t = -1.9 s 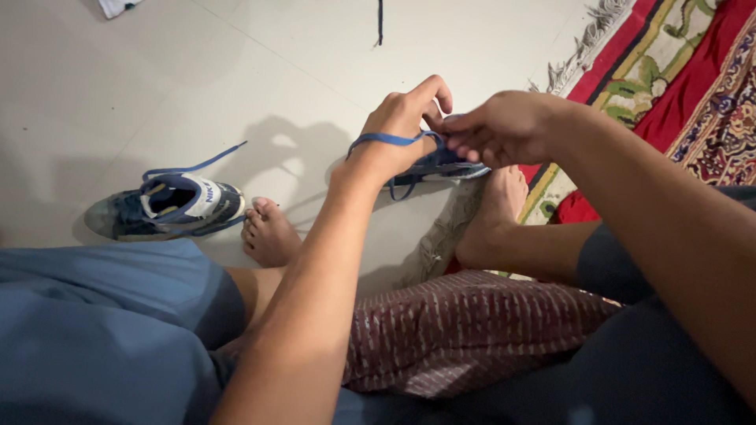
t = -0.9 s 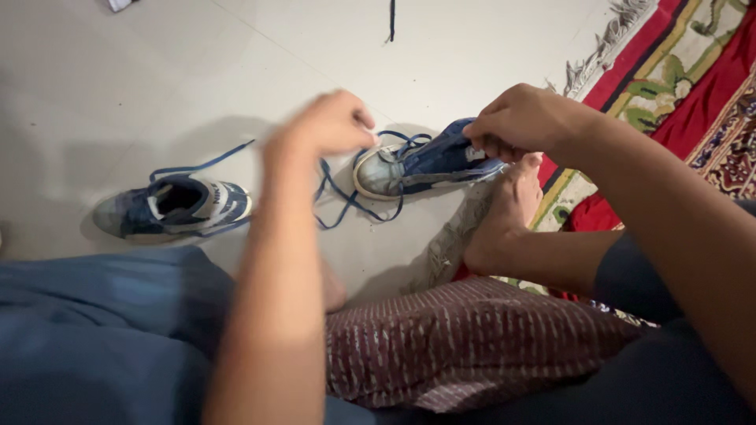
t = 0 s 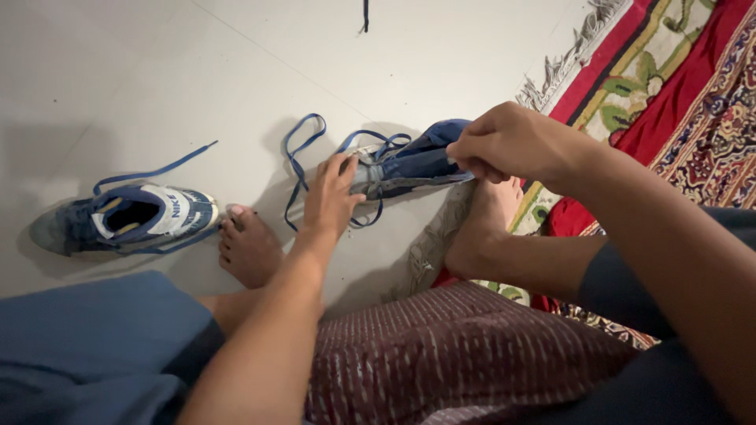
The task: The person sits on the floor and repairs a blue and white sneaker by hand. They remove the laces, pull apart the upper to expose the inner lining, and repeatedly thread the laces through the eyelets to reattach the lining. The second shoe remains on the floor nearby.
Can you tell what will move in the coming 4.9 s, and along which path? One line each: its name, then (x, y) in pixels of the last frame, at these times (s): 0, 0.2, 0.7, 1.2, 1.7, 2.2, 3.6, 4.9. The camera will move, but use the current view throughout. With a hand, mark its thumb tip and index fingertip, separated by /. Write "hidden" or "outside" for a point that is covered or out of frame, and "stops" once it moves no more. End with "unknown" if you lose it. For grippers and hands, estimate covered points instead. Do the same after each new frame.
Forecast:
blue shoelace: (396, 159) (398, 160) (431, 148) (547, 118) (535, 142) (434, 167) (525, 168) (437, 139)
left hand: (361, 200)/(355, 157) (363, 200)/(356, 157) (359, 199)/(357, 159) (360, 196)/(355, 155) (361, 197)/(357, 154) (363, 199)/(363, 160) (366, 201)/(362, 165) (335, 160)/(342, 159)
right hand: (454, 152)/(469, 175) (456, 153)/(470, 176) (521, 138)/(538, 144) (452, 226)/(493, 160) (472, 183)/(490, 159) (453, 165)/(436, 155) (421, 162)/(422, 163) (468, 117)/(481, 135)

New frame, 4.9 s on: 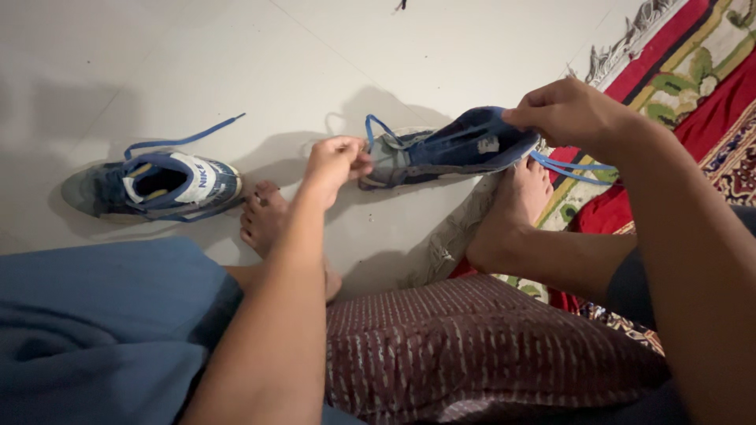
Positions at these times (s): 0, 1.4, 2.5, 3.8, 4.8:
blue and white sneaker: (446, 151) (440, 149) (432, 144) (419, 157) (434, 159)
blue shoelace: (472, 133) (573, 115) (565, 155) stops
left hand: (357, 146)/(363, 146) (363, 161)/(348, 166) (388, 148)/(386, 147) (369, 156)/(372, 137) (378, 163)/(377, 139)
right hand: (507, 113)/(517, 134) (665, 82)/(674, 96) (449, 154)/(439, 131) (431, 149)/(432, 158) (457, 166)/(457, 172)

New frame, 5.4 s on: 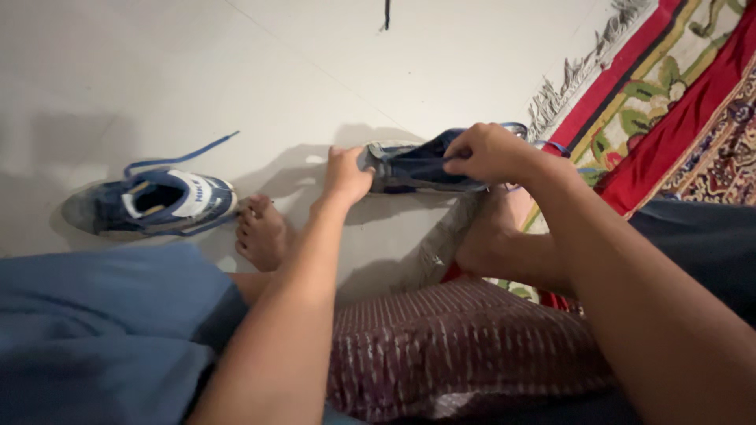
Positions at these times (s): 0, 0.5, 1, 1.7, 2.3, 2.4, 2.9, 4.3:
blue and white sneaker: (425, 163) (425, 154) (455, 174) (438, 167) (424, 112) (425, 100) (416, 147) (417, 143)
blue shoelace: (537, 142) (537, 142) (537, 142) hidden hidden hidden hidden (495, 186)
left hand: (371, 169)/(362, 147) (366, 149)/(368, 144) (460, 176)/(464, 157) (403, 186)/(415, 181) (395, 84)/(396, 116) (401, 69)/(395, 108) (399, 100)/(402, 122) (372, 87)/(388, 108)
right hand: (452, 172)/(448, 160) (483, 180)/(470, 151) (493, 178)/(498, 173) (514, 191)/(498, 160) (433, 117)/(454, 93) (428, 122)/(452, 101) (430, 204)/(451, 197) (740, 65)/(706, 86)

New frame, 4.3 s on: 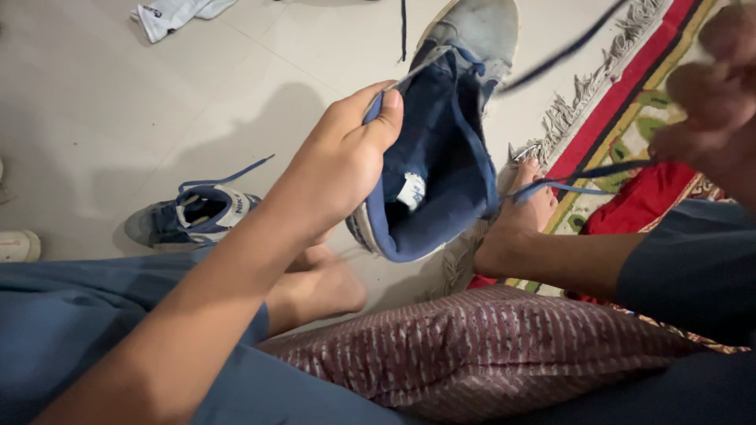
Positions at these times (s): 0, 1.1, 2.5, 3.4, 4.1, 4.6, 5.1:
blue and white sneaker: (439, 142) (349, 85) (406, 124) (443, 137) (486, 203) (468, 208) (474, 200)
blue shoelace: (520, 189) (462, 177) (464, 183) (531, 122) (560, 187) (491, 198) (476, 186)
left hand: (398, 94)/(412, 114) (305, 15)/(321, 21) (370, 88)/(387, 86) (371, 61)/(418, 57) (435, 114)/(488, 109) (493, 125)/(477, 106) (439, 91)/(455, 72)
right hand: (750, 53)/(718, 76) (650, 40)/(611, 20) (538, 212)/(550, 208) (566, 50)/outside (550, 80)/(545, 48) (521, 84)/(521, 64) (565, 40)/(566, 33)

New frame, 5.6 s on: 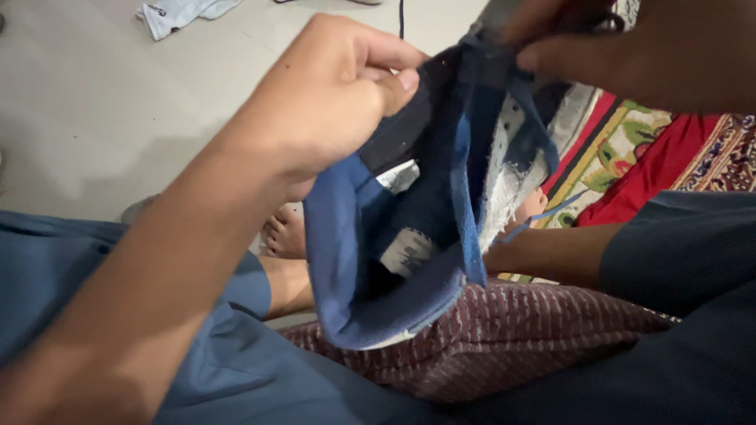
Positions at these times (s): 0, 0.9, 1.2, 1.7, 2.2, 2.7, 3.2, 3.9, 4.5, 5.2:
blue and white sneaker: (449, 183) (439, 203) (441, 211) (450, 202) (451, 202) (450, 201) (453, 203) (456, 203) (473, 191) (441, 98)
blue shoelace: (463, 183) (469, 211) (465, 220) (458, 211) (461, 209) (487, 209) (492, 204) (496, 203) (498, 172) (424, 62)
left hand: (413, 81)/(431, 75) (419, 122)/(437, 123) (414, 130)/(433, 132) (414, 127)/(430, 128) (416, 129)/(431, 128) (420, 124)/(439, 122) (419, 126)/(440, 124) (425, 127)/(443, 127) (422, 122)/(429, 117) (383, 94)/(387, 86)
right hand: (526, 63)/(520, 44) (475, 94)/(483, 80) (492, 115)/(480, 89) (498, 81)/(494, 62) (505, 75)/(508, 59) (481, 89)/(485, 77) (485, 94)/(493, 79) (483, 105)/(472, 58) (494, 76)/(490, 50) (423, 225)/(457, 163)

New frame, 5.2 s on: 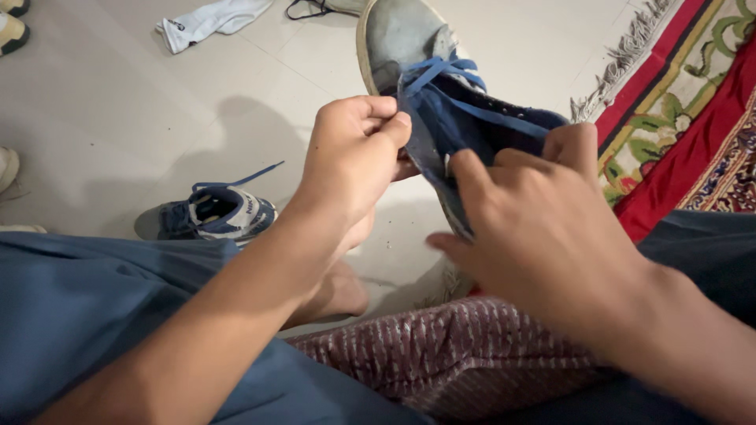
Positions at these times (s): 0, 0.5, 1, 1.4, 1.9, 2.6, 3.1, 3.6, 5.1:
blue and white sneaker: (463, 124) (469, 136) (466, 149) (512, 131) (505, 114) (462, 152) (494, 135) (465, 150) (473, 135)
blue shoelace: (446, 89) (442, 101) (431, 107) (447, 109) (448, 120) (400, 162) (444, 188) (420, 120) (405, 153)
left hand: (406, 117)/(409, 108) (391, 105)/(383, 119) (394, 115)/(384, 128) (386, 178)/(383, 191) (384, 203)/(370, 200) (409, 137)/(394, 148) (434, 331)/(417, 332) (411, 136)/(394, 139) (410, 142)/(393, 146)
right hand: (441, 247)/(477, 188) (483, 217)/(489, 210) (490, 200)/(494, 198) (542, 165)/(543, 164) (528, 161)/(537, 160) (500, 230)/(492, 202) (529, 182)/(532, 183) (503, 235)/(503, 216) (520, 217)/(523, 194)

